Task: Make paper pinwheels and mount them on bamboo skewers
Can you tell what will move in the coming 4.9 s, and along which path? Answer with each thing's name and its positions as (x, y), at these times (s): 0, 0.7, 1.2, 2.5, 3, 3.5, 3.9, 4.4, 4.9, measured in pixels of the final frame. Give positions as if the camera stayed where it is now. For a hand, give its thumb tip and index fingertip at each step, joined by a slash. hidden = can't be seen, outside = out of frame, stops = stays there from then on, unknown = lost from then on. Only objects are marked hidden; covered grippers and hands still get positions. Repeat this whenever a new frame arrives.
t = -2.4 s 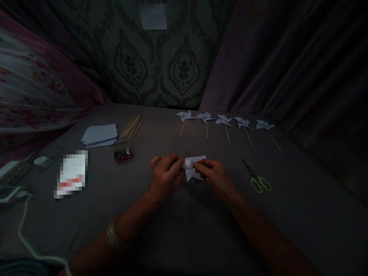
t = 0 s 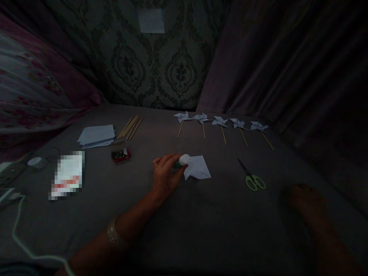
green and white glue stick: (181, 163) (185, 163) (205, 152) (201, 158) stops
left hand: (185, 165)/(183, 157) (190, 168)/(188, 157) (189, 167)/(192, 162) (196, 180)/(195, 178) stops
right hand: (280, 187)/(292, 194) (192, 166)/(186, 160) (204, 157)/(205, 153) (195, 159)/(199, 162) (193, 158)/(198, 162) (194, 162)/(197, 162) (194, 161)/(197, 163) (192, 158)/(196, 162) (194, 166)/(197, 165)

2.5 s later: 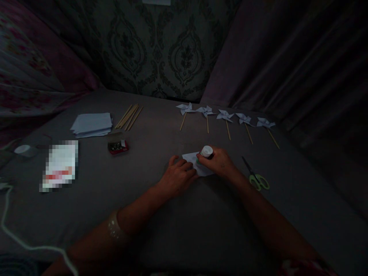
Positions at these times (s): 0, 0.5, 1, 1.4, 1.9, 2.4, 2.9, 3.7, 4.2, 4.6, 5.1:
green and white glue stick: (205, 155) (204, 155) (204, 155) (204, 155) (203, 154) (204, 156) (204, 156) (224, 153) (224, 158) (190, 162) (155, 145)
white paper square with diagonal cuts: (197, 165) (194, 163) (195, 163) (197, 163) (198, 164) (204, 173) (202, 173) (206, 172) (217, 177) (211, 174) (202, 168)
left hand: (198, 177)/(196, 175) (197, 176)/(196, 176) (197, 177)/(196, 175) (196, 177)/(196, 175) (196, 175)/(195, 176) (197, 175)/(196, 175) (196, 176)/(197, 176) (197, 176)/(197, 174) (202, 160)/(200, 164) (191, 155)/(189, 152) (160, 145)/(154, 136)
right hand: (198, 156)/(202, 158) (196, 154)/(201, 158) (197, 158)/(200, 159) (197, 158)/(200, 159) (195, 154)/(198, 158) (197, 162)/(199, 161) (195, 156)/(200, 158) (224, 144)/(221, 154) (218, 158)/(217, 151) (202, 175)/(194, 158) (199, 179)/(198, 175)

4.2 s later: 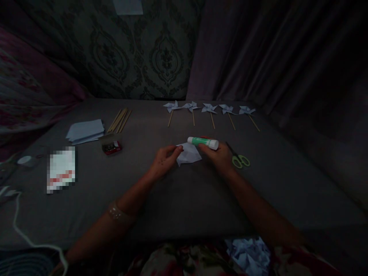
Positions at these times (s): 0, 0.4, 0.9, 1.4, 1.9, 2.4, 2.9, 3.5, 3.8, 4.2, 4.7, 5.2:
green and white glue stick: (203, 143) (173, 150) (143, 141) (127, 138) (125, 137) (120, 137) stops
left hand: (184, 147)/(185, 152) (174, 144)/(174, 143) (148, 140)/(142, 134) (133, 138)/(125, 132) (130, 137)/(122, 133) (126, 136)/(117, 132) (126, 137)/(118, 133) (126, 140)/(116, 135) (144, 143)/(143, 143) (182, 155)/(185, 156) stops
right hand: (199, 144)/(199, 139) (188, 161)/(179, 147) (187, 165)/(186, 163) (187, 163)/(186, 163) (188, 163)/(188, 163) (188, 164)/(188, 163) (189, 162)/(187, 164) (188, 162)/(187, 164) (188, 162)/(187, 164) (188, 161)/(187, 162) (188, 157)/(188, 160) (188, 156)/(189, 159)

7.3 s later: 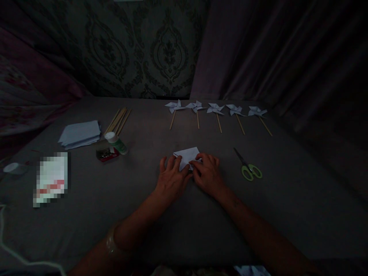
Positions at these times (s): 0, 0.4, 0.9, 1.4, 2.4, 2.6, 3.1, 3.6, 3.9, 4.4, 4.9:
left hand: (190, 174)/(189, 165) (190, 174)/(190, 164) (191, 175)/(190, 168) (190, 174)/(191, 169) (192, 170)/(195, 169) (187, 168)/(192, 166) (176, 162)/(182, 159) (175, 166)/(183, 163) (179, 166)/(181, 163) stops
right hand: (195, 168)/(189, 163) (195, 169)/(188, 163) (194, 167)/(188, 165) (195, 164)/(188, 163) (206, 155)/(201, 152) (205, 158)/(200, 152) (196, 164)/(192, 159) (191, 170)/(189, 170) (188, 173)/(186, 174) (187, 166)/(186, 168) (186, 162)/(187, 164)

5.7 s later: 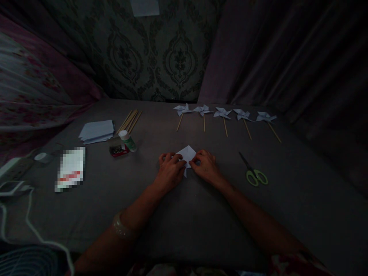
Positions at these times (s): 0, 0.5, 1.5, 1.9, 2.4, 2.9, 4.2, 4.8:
left hand: (184, 167)/(187, 164) (183, 168)/(189, 165) (184, 168)/(189, 164) (183, 168)/(190, 165) (183, 168)/(189, 165) (182, 169)/(187, 168) (182, 164)/(178, 163) (177, 159)/(180, 158)
right hand: (190, 161)/(192, 163) (191, 161)/(192, 163) (191, 161)/(192, 163) (192, 163)/(187, 160) (191, 165)/(187, 165) (189, 162)/(187, 165) (199, 153)/(194, 152) (208, 164)/(199, 157)

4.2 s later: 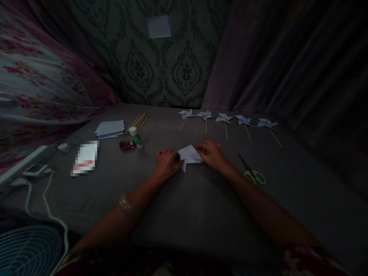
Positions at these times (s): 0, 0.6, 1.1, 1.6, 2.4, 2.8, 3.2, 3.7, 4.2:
left hand: (183, 161)/(179, 159) (179, 156)/(181, 155) (182, 152)/(184, 152) (183, 150)/(187, 151) (182, 163)/(190, 162) (183, 164)/(190, 164) (185, 166)/(189, 168) stops
right hand: (199, 151)/(194, 150) (207, 162)/(199, 155) (200, 164)/(196, 161) (195, 166)/(192, 164) (194, 167)/(193, 166) (193, 166)/(193, 168) (195, 168)/(193, 170) (194, 162)/(195, 166) (194, 161)/(195, 164)

